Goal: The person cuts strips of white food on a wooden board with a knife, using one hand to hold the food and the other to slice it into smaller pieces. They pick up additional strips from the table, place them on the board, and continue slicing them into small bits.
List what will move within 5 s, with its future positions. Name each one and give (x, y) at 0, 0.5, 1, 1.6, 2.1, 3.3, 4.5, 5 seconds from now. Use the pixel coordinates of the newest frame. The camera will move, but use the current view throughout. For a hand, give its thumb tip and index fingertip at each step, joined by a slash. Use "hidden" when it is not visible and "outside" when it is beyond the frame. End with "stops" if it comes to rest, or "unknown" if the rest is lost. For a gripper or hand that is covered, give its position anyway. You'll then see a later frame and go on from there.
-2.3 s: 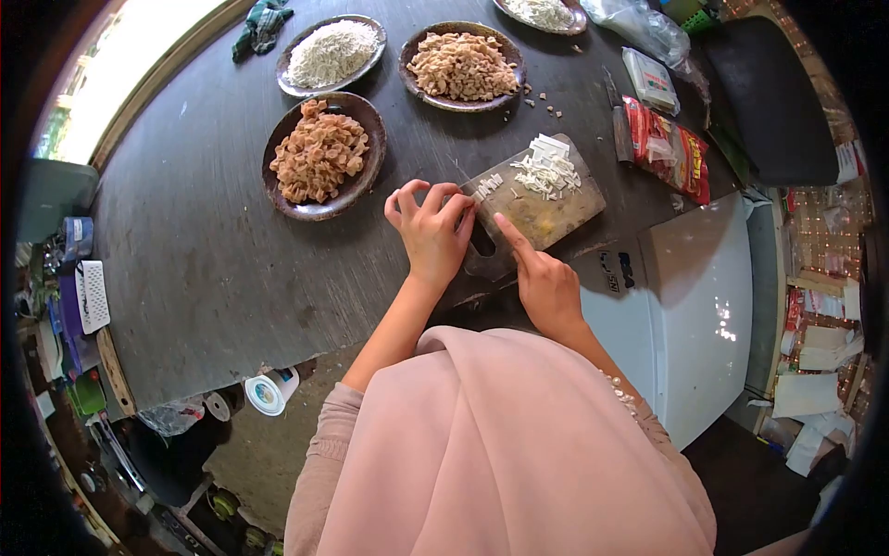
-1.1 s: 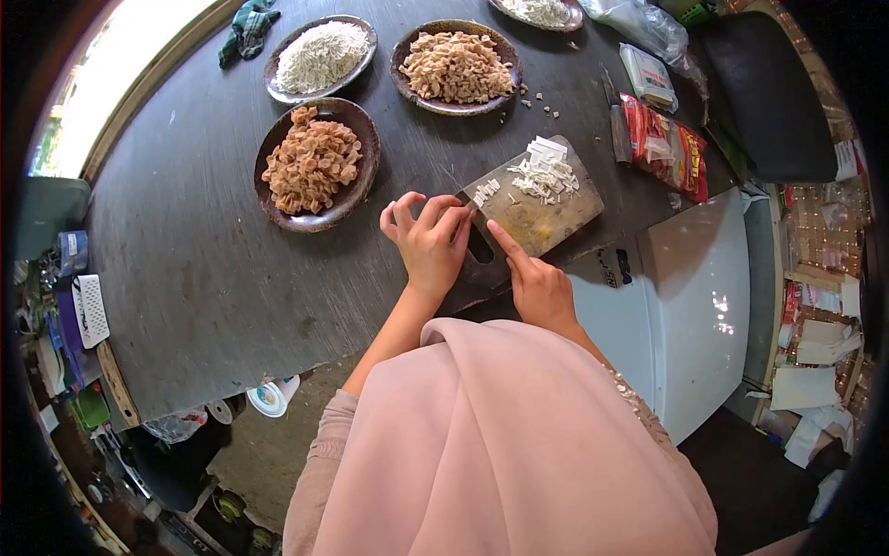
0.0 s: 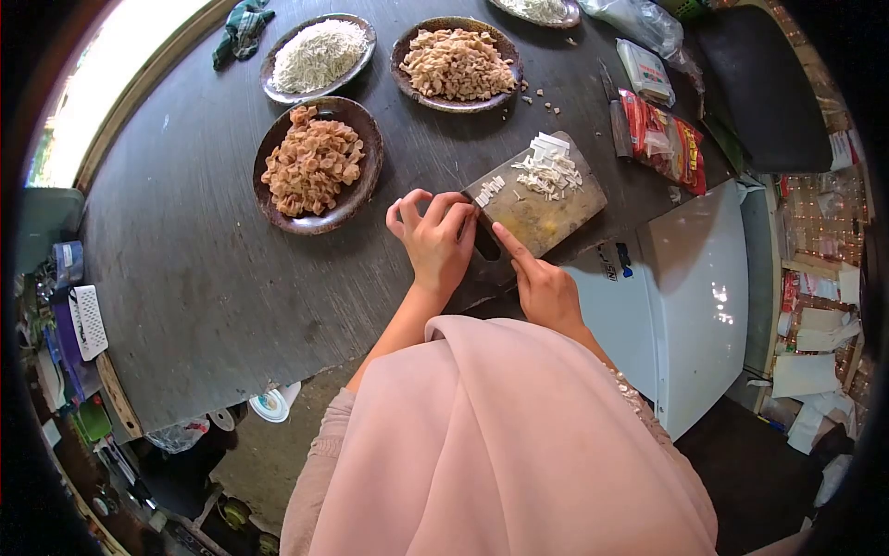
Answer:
green-handled kitchen knife: (489, 220) (493, 220) (521, 205) (538, 233) (610, 198) (553, 202) (544, 216) (534, 217)
white food strip: hidden hidden hidden hidden (540, 145) (503, 224) stops
left hand: (470, 216)/(469, 213) (471, 216)/(469, 213) (481, 213)/(482, 208) (482, 181)/(479, 179) (536, 152)/(527, 143) (499, 238)/(496, 246) (492, 236)/(456, 221) (491, 236)/(453, 222)
right hand: (513, 264)/(498, 225) (517, 265)/(502, 225) (538, 256)/(532, 211) (563, 270)/(553, 235) (621, 239)/(625, 202) (589, 228)/(566, 200) (586, 239)/(561, 214) (581, 246)/(553, 216)

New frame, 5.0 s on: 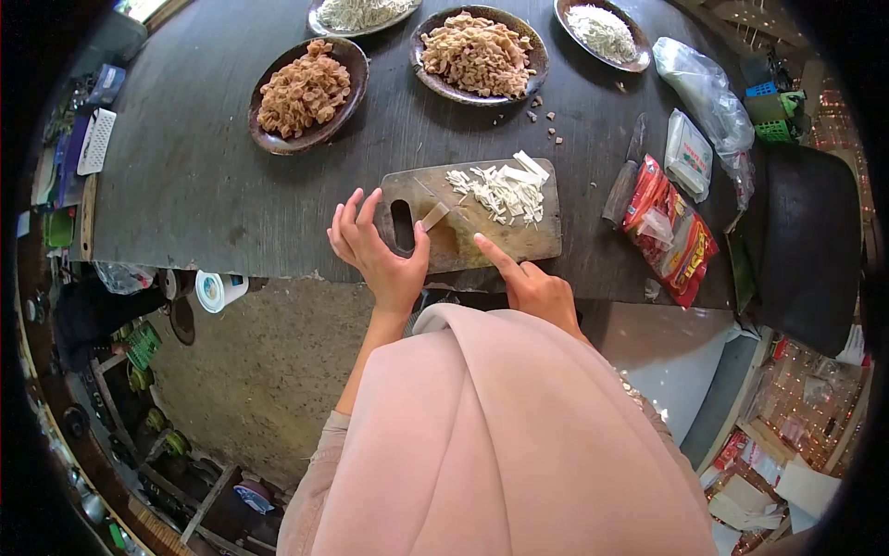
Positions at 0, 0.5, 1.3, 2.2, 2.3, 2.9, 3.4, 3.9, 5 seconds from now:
green-handled kitchen knife: (468, 229) (467, 228) (468, 227) (457, 220) (453, 217) (458, 225) (457, 222) stops
left hand: (417, 227)/(377, 193) (427, 211)/(371, 172) (435, 208)/(381, 165) (430, 212)/(382, 166) (430, 212)/(382, 167) (430, 211)/(383, 166) (427, 213)/(381, 167) (430, 213)/(381, 168) (414, 227)/(361, 183)
right hand: (509, 284)/(482, 235) (505, 286)/(479, 235) (503, 282)/(479, 233) (502, 273)/(467, 226) (501, 271)/(465, 224) (501, 276)/(469, 229) (500, 277)/(466, 229) (497, 278)/(465, 231) (490, 277)/(460, 229)

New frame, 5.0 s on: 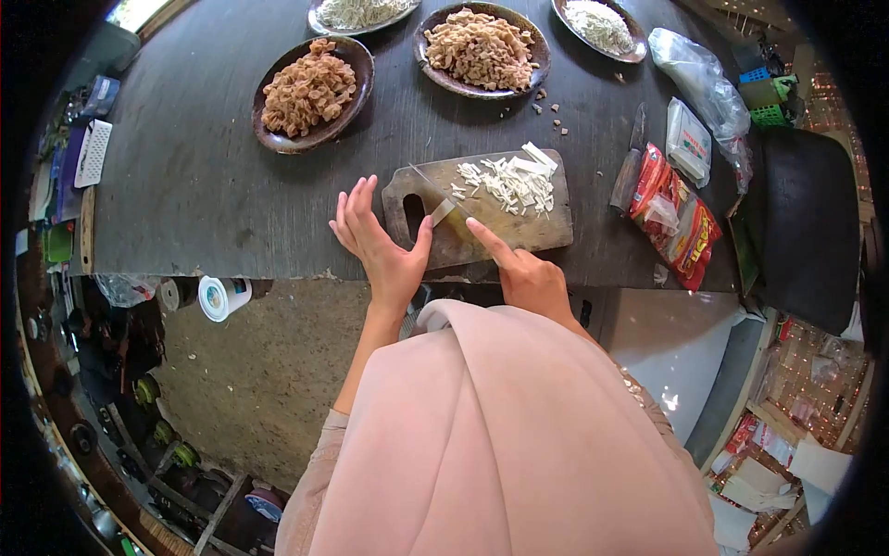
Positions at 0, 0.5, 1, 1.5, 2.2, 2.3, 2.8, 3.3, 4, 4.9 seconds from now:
green-handled kitchen knife: (463, 214) (467, 221) (463, 217) (468, 223) (464, 222) (460, 215) (460, 222) (460, 221) (463, 217) (501, 242)
right hand: (504, 268)/(474, 220) (505, 273)/(477, 225) (504, 271)/(473, 224) (505, 274)/(475, 228) (502, 272)/(474, 226) (499, 268)/(469, 224) (498, 273)/(470, 228) (501, 274)/(472, 229) (501, 270)/(480, 220) (512, 263)/(528, 263)

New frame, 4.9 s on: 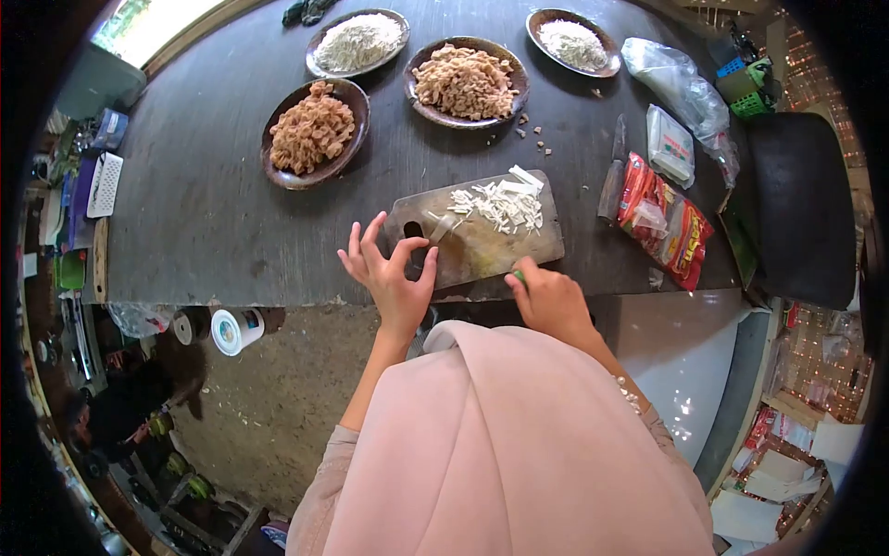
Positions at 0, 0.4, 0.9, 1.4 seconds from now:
green-handled kitchen knife: (496, 260) (510, 251) (519, 246) (512, 223)
left hand: (430, 253)/(423, 248) (436, 239)/(425, 242) (448, 232)/(441, 222) (435, 240)/(424, 209)
right hand: (507, 278)/(523, 277) (519, 270)/(532, 272) (526, 264)/(536, 265) (530, 254)/(536, 253)

